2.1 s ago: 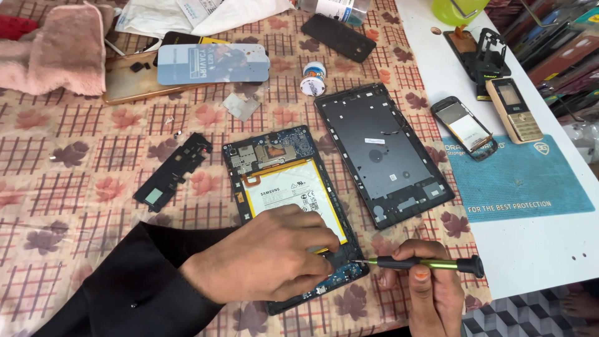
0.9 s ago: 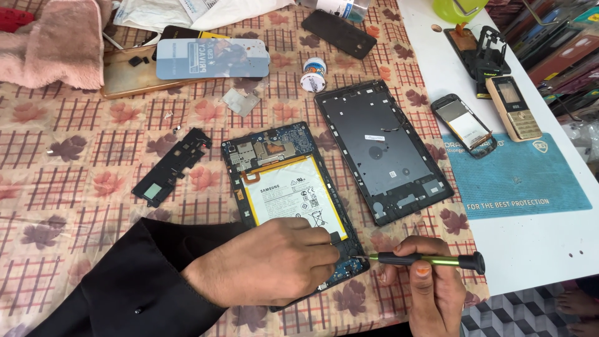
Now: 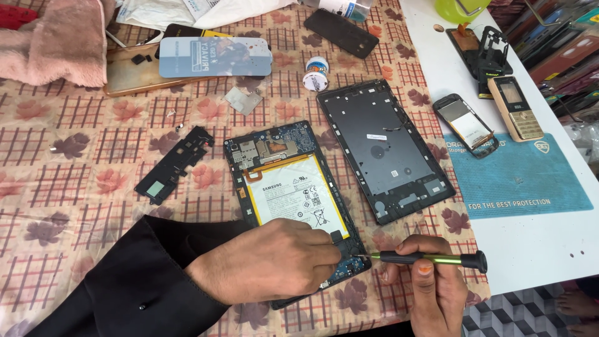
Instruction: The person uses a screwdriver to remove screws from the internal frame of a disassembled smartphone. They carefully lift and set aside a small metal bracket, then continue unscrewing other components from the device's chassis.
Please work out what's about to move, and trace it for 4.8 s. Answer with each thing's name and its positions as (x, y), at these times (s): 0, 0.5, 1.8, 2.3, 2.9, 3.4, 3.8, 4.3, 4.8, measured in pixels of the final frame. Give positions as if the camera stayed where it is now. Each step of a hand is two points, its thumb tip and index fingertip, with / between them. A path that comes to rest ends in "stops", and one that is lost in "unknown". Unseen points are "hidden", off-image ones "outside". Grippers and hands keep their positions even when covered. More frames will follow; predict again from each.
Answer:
green and black precision screwdriver: (425, 258) (423, 256) (424, 258) (424, 260) (423, 257) (425, 259) (427, 256) (432, 257) (441, 266)
left hand: (312, 279)/(306, 273) (310, 270)/(300, 267) (310, 271)/(313, 262) (306, 278)/(297, 269) (317, 297)/(296, 281) (321, 268)/(307, 256) (295, 193)/(279, 139) (303, 218)/(287, 171) (308, 219)/(291, 174)
right hand: (424, 255)/(404, 250) (422, 255)/(403, 249) (423, 256)/(403, 250) (423, 257)/(403, 251) (421, 256)/(403, 250) (424, 256)/(403, 251) (430, 257)/(410, 247) (444, 256)/(424, 252) (451, 259)/(432, 258)

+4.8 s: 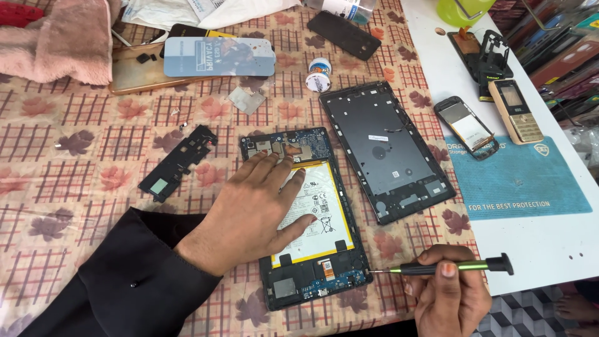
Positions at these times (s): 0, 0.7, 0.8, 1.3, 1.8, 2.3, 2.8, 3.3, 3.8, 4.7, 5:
green and black precision screwdriver: (442, 268) (445, 267) (440, 264) (443, 244) (361, 264) (386, 251) (376, 267) (380, 263) (379, 258) (404, 290) (415, 303)
opened Samsung tablet chassis with battery: (303, 213) (302, 214) (302, 214) (302, 214) (299, 215) (294, 191) (293, 201) stops
black plastic cover bracket with pale square patch: (178, 164) (178, 164) (178, 164) (183, 162) (207, 171) (267, 206) (309, 265) (312, 270) (324, 266) stops
left hand: (310, 219)/(293, 175) (309, 219)/(293, 175) (307, 217)/(293, 175) (221, 211)/(209, 130) (217, 178)/(216, 139) (255, 185)/(278, 172) (328, 256)/(346, 229) (320, 290)/(342, 261) (320, 236)/(329, 220) (319, 212)/(342, 198) (324, 237)/(328, 222)
right hand: (451, 260)/(432, 259) (452, 258)/(434, 257) (452, 255)/(434, 256) (439, 250)/(432, 232) (336, 300)/(353, 261) (377, 257)/(381, 245) (354, 289)/(358, 272) (360, 264)/(362, 260) (363, 267)/(368, 260) (407, 282)/(402, 255) (473, 296)/(456, 266)

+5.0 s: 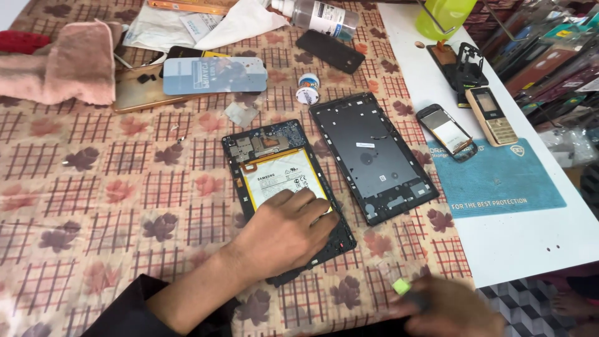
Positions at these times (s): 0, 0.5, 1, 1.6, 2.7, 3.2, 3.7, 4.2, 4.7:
green and black precision screwdriver: (408, 293) (471, 174) (425, 181) (384, 187) (346, 195) (348, 210) (348, 217) (383, 193) (344, 257)
left hand: (322, 234)/(326, 220) (351, 263)/(351, 240) (361, 331)/(368, 310) (316, 289)/(323, 281) (277, 157)/(271, 128) (279, 159)/(278, 146) (276, 161)/(274, 147) (299, 181)/(284, 145) (291, 177)/(281, 142)
right hand: (461, 284)/(445, 257) (463, 187)/(449, 186) (592, 224)/(578, 232) (376, 187)/(374, 204) (331, 211)/(334, 215) (335, 238)/(336, 233) (339, 237)/(338, 237) (362, 200)/(347, 198) (322, 296)/(333, 274)

